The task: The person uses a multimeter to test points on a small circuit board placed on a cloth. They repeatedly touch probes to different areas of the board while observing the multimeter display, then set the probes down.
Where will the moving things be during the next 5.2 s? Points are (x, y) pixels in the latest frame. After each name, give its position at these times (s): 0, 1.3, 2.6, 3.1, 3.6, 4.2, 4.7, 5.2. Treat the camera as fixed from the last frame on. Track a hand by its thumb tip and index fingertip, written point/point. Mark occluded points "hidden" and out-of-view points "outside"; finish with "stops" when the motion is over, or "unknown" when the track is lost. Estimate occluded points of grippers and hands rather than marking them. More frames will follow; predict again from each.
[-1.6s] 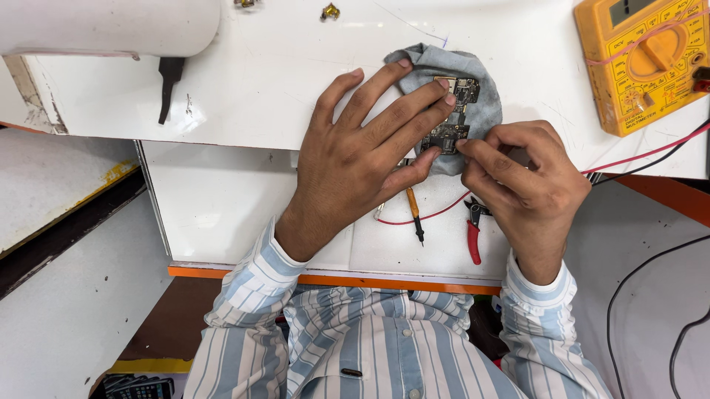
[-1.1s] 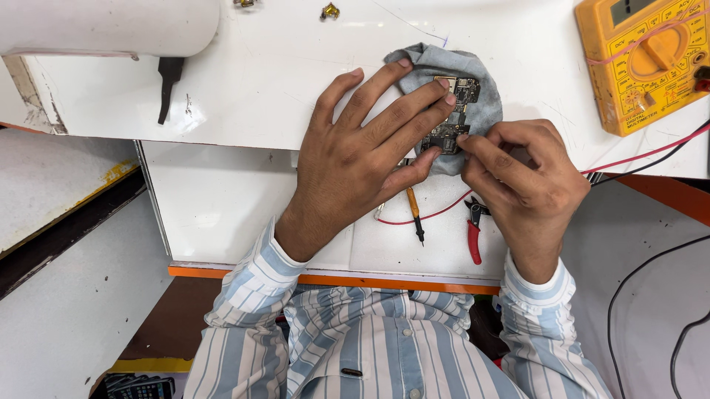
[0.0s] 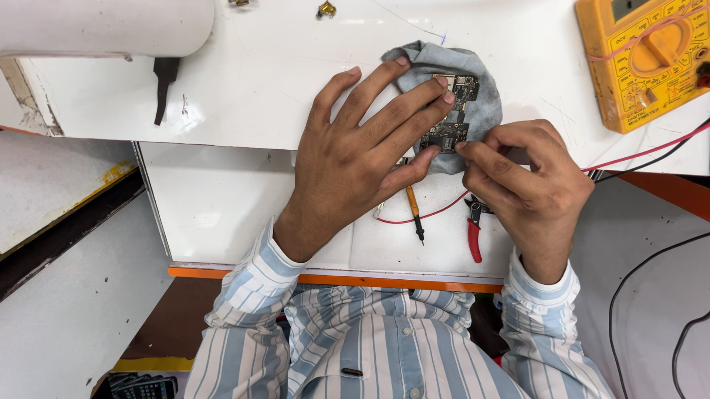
black toothbrush with pink bristles: hidden hidden hidden (500, 193) (476, 195) (477, 193) (464, 181) (528, 203)
left hand: (436, 153)/(446, 107) (436, 152)/(446, 107) (430, 159)/(439, 114) (435, 155)/(445, 107) (430, 150)/(443, 104) (406, 145)/(443, 105) (402, 141)/(442, 103) (412, 147)/(444, 107)
right hand: (469, 163)/(468, 149) (491, 146)/(491, 128) (634, 174)/(630, 169) (502, 213)/(498, 183) (488, 210)/(481, 180) (487, 207)/(483, 175) (482, 212)/(470, 178) (515, 214)/(526, 190)

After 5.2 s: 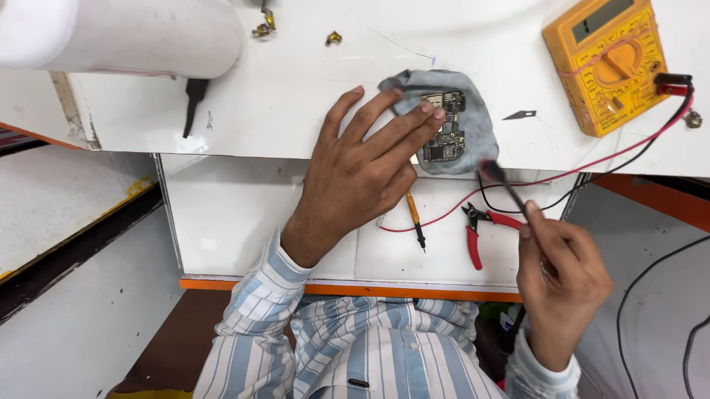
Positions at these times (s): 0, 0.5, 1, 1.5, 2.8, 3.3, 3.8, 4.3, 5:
black toothbrush with pink bristles: (522, 209) (462, 181) (705, 140) (687, 107) stops
orange-handled probe with black lead: (415, 216) (415, 216) (415, 216) (415, 216) (676, 130) (611, 126) (601, 126) stops
thin metal probe with red lead: (380, 221) (380, 221) (380, 221) (380, 221) (400, 164) (420, 138) (421, 136) (432, 151) (435, 97)
left hand: (411, 160)/(438, 121) (406, 159)/(434, 122) (421, 137)/(432, 110) (396, 158)/(383, 152) (391, 174)/(401, 156) (416, 150)/(425, 130) (418, 148)/(422, 129) (426, 159)/(428, 140) (434, 106)/(431, 87)
right hand: (511, 221)/(519, 196) (480, 217)/(483, 190) (669, 186)/(691, 158) (474, 214)/(478, 209) (626, 160)/(620, 140) (568, 128)/(581, 109) (557, 136)/(574, 116) stops

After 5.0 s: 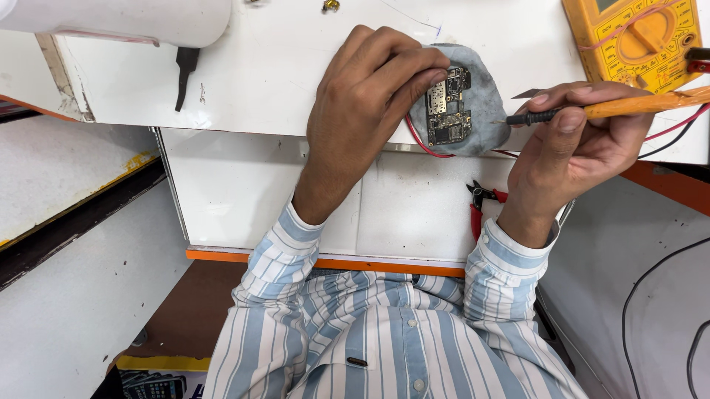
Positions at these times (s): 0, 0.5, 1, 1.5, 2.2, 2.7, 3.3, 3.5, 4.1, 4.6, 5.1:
orange-handled probe with black lead: (616, 107) (569, 119) (551, 118) (538, 134) (530, 167) (507, 151) (515, 124) (515, 123) (516, 131) (521, 134) (526, 133)
thin metal probe with red lead: (442, 73) (443, 71) (446, 72) (441, 75) (437, 74) (424, 65) (430, 39) (428, 39) (433, 46) stops
left hand: (440, 83)/(438, 62) (443, 80)/(437, 61) (442, 86)/(439, 64) (441, 85)/(436, 64) (438, 83)/(430, 64) (424, 76)/(421, 60) (432, 49)/(431, 33) (436, 45)/(433, 30) (431, 59)/(429, 41) (435, 64)/(430, 46) (436, 66)/(431, 45)
right hand: (570, 116)/(587, 97) (529, 114)/(545, 106) (498, 114)/(513, 110) (487, 123)/(505, 123) (489, 142)/(508, 145) (468, 119)/(483, 126) (479, 86)/(495, 88) (479, 88)/(494, 90) (480, 99)/(494, 99) (483, 103)/(498, 104) (487, 101)/(503, 99)

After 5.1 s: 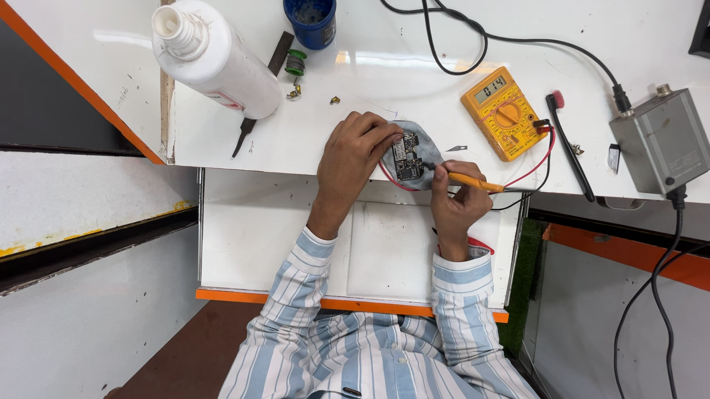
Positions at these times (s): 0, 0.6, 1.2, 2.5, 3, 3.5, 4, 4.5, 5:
orange-handled probe with black lead: (464, 178) (452, 182) (451, 182) (451, 184) (451, 184) (450, 184) (448, 180) stops
right hand: (438, 165)/(448, 164) (427, 164)/(438, 161) (427, 164)/(437, 162) (426, 167)/(439, 164) (427, 167)/(439, 164) (426, 167)/(438, 164) (428, 163)/(438, 158) stops

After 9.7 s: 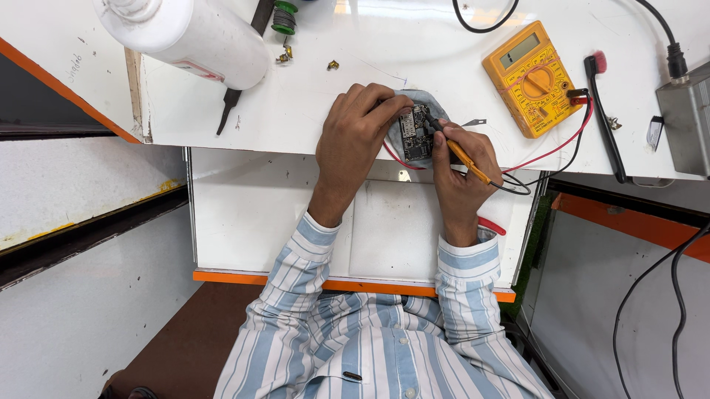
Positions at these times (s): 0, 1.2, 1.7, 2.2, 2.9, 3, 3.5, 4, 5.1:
orange-handled probe with black lead: (460, 154) (461, 154) (462, 152) (462, 152) (458, 156) (458, 156) (456, 159) (452, 164) (453, 172)
right hand: (437, 134)/(447, 129) (438, 134)/(447, 127) (439, 133)/(449, 128) (439, 133)/(450, 128) (436, 137)/(448, 132) (435, 137)/(447, 132) (433, 138)/(444, 133) (430, 139)/(440, 135) (433, 143)/(444, 144)

